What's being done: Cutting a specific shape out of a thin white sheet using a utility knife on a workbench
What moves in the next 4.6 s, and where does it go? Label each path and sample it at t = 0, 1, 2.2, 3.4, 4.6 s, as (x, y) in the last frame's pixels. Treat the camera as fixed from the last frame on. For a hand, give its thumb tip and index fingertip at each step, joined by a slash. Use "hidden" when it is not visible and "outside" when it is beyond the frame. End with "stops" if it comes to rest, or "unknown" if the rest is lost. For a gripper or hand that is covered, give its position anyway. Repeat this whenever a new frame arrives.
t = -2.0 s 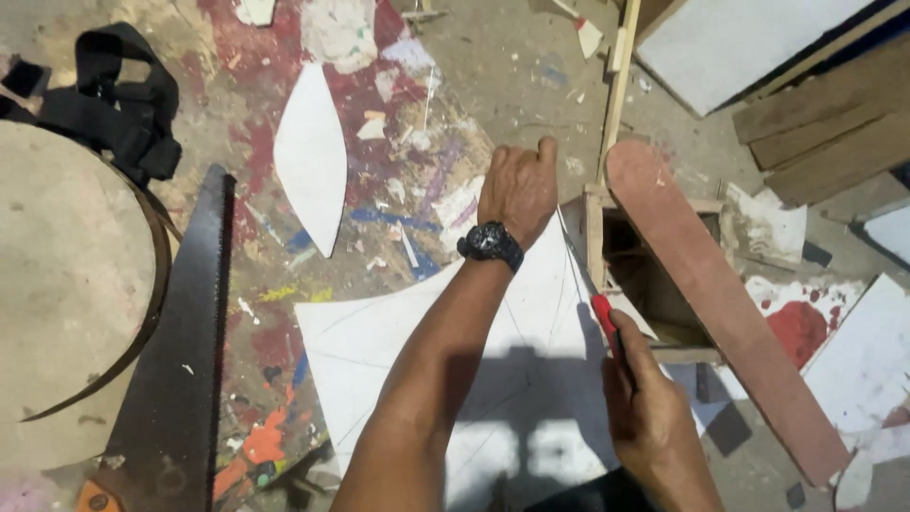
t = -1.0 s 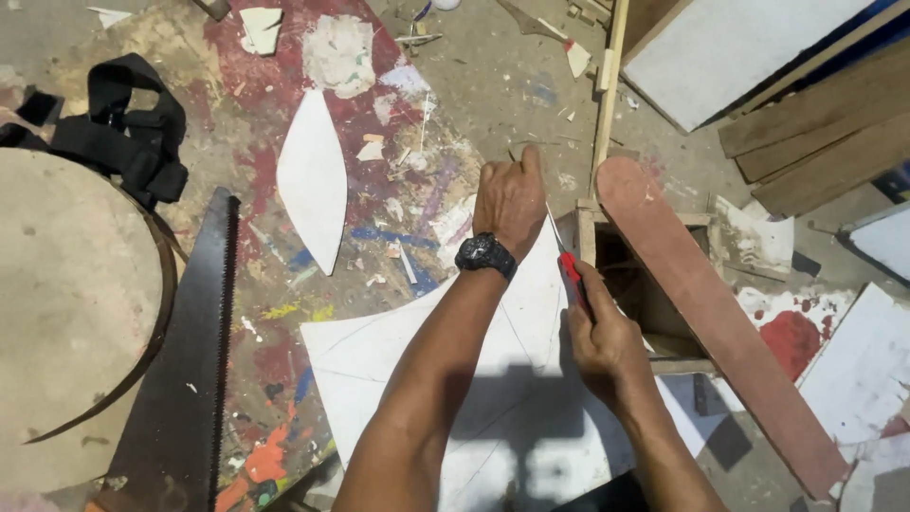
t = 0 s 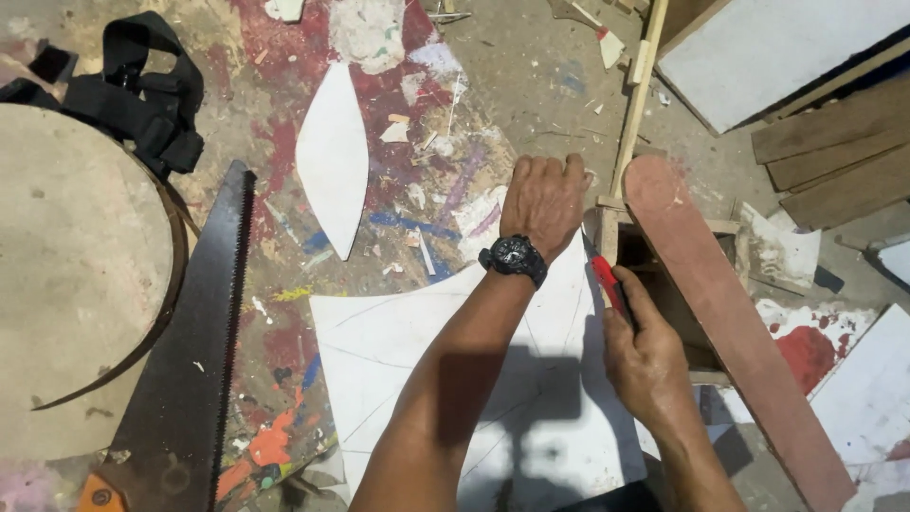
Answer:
red and black handled knife: (604, 274) (589, 260) (597, 262) (614, 299) (631, 342)
left hand: (587, 173)/(572, 160) (583, 163)/(567, 175) stops
right hand: (608, 307)/(616, 263) (582, 298)/(590, 250) (608, 312)/(605, 262) (618, 353)/(620, 293) (637, 389)/(639, 332)

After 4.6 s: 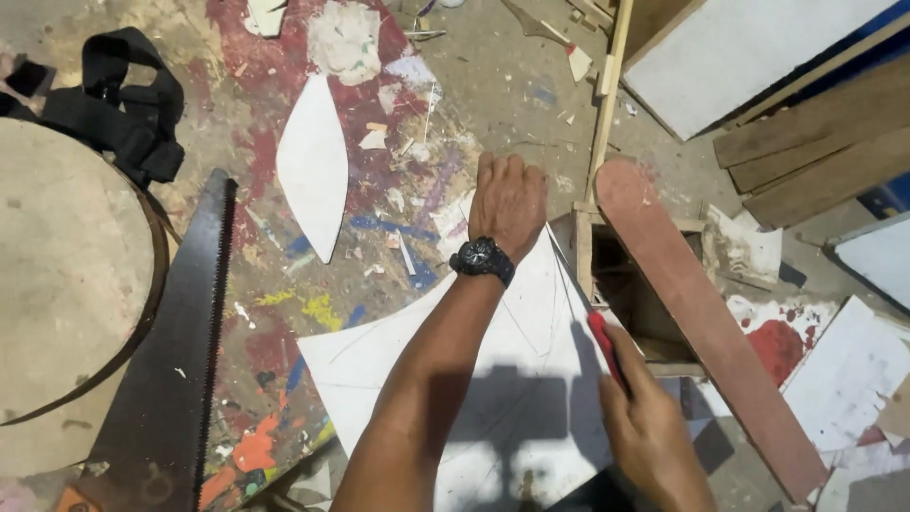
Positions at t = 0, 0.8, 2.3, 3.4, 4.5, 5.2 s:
red and black handled knife: (599, 329) (622, 365) (568, 279) (613, 357) (571, 291) (569, 297)
right hand: (606, 373)/(606, 320) (633, 421)/(635, 365) (571, 323)/(569, 271) (629, 426)/(629, 364) (577, 336)/(578, 283) (571, 347)/(573, 291)

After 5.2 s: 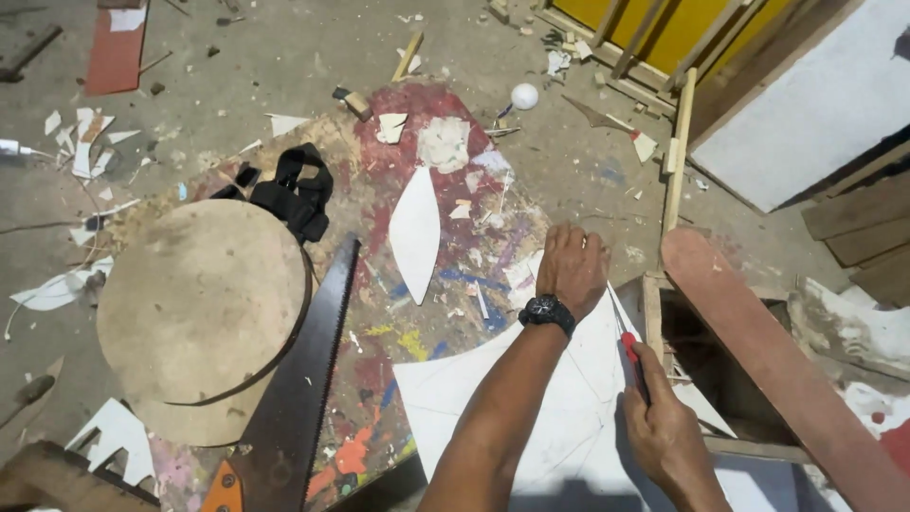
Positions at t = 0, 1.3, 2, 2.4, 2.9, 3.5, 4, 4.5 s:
red and black handled knife: (630, 347) (631, 344) (635, 343) (659, 397) (636, 351) (631, 357) (651, 391) (653, 381)
large white sheet with pencil lines: (547, 401) (553, 415) stops
left hand: (604, 251)/(595, 249) (606, 315)/(593, 274) (603, 316)/(600, 276) stops
right hand: (633, 392)/(635, 343) (637, 391)/(636, 337) (642, 381)/(645, 337) (672, 458)/(674, 403) (642, 390)/(642, 345) (636, 399)/(647, 352) (653, 442)/(661, 387) (658, 438)/(667, 379)

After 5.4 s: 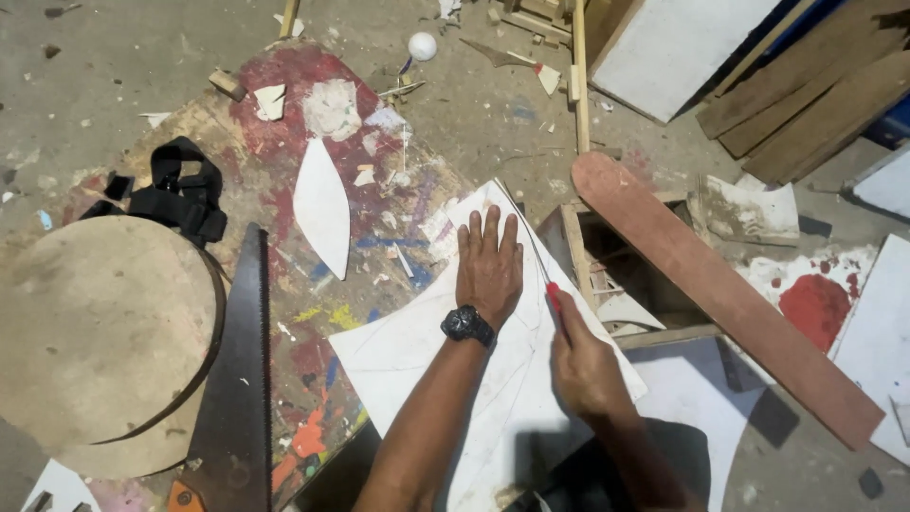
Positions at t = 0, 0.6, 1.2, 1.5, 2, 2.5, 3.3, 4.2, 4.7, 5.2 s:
red and black handled knife: (555, 297) (587, 348) (559, 307) (582, 353) (553, 307) (589, 350) (554, 305) (548, 295) (594, 346) (549, 298)
right hand: (569, 349)/(564, 299) (599, 402)/(598, 348) (566, 344)/(564, 295) (595, 402)/(586, 348) (559, 341)/(550, 291) (600, 406)/(601, 350) (560, 344)/(563, 293) (559, 332)/(554, 287) (608, 401)/(602, 344) (561, 337)/(558, 292)

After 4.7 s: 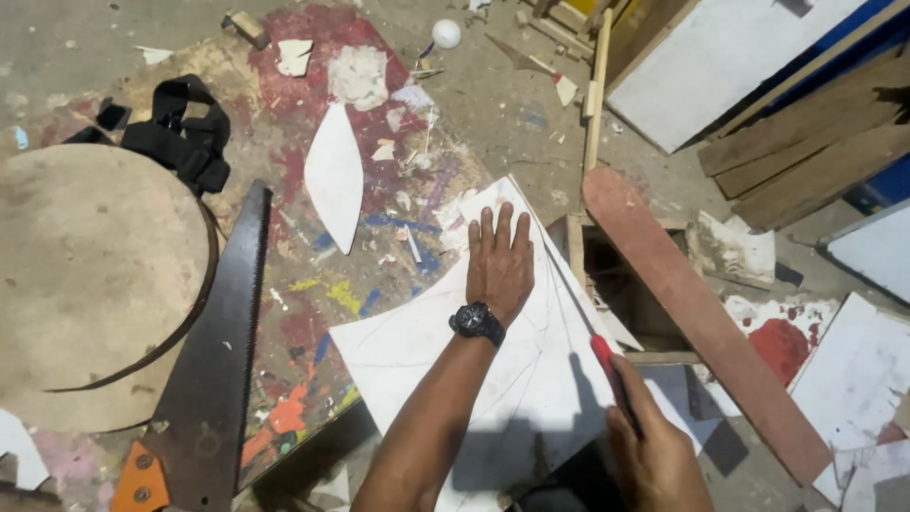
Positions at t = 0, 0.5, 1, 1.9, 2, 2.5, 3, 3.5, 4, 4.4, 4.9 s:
red and black handled knife: (603, 353) (563, 299) (560, 288) (561, 285) (559, 286) (614, 383) (565, 296) (612, 364) (560, 289) (618, 374) (559, 280)
right hand: (612, 409)/(610, 351) (571, 339)/(572, 294) (570, 330)/(567, 283) (566, 323)/(565, 279) (565, 324)/(563, 277) (622, 431)/(628, 380) (573, 338)/(573, 289) (622, 410)/(628, 360) (570, 334)/(572, 286) (629, 426)/(633, 378) (566, 322)/(567, 277)

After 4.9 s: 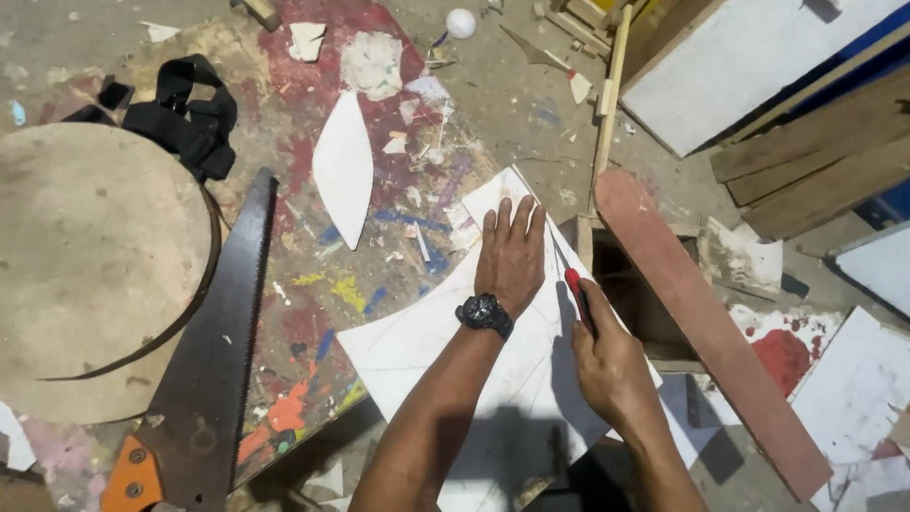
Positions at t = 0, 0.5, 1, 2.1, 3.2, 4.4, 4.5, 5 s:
red and black handled knife: (574, 284) (584, 310) (605, 360) (582, 310) (585, 309) (572, 284) (576, 275) (620, 383)
right hand: (581, 328)/(582, 282) (588, 350)/(595, 302) (614, 415)/(622, 362) (587, 353)/(590, 305) (590, 353)/(601, 310) (576, 324)/(577, 286) (579, 318)/(580, 278) (632, 441)/(636, 384)

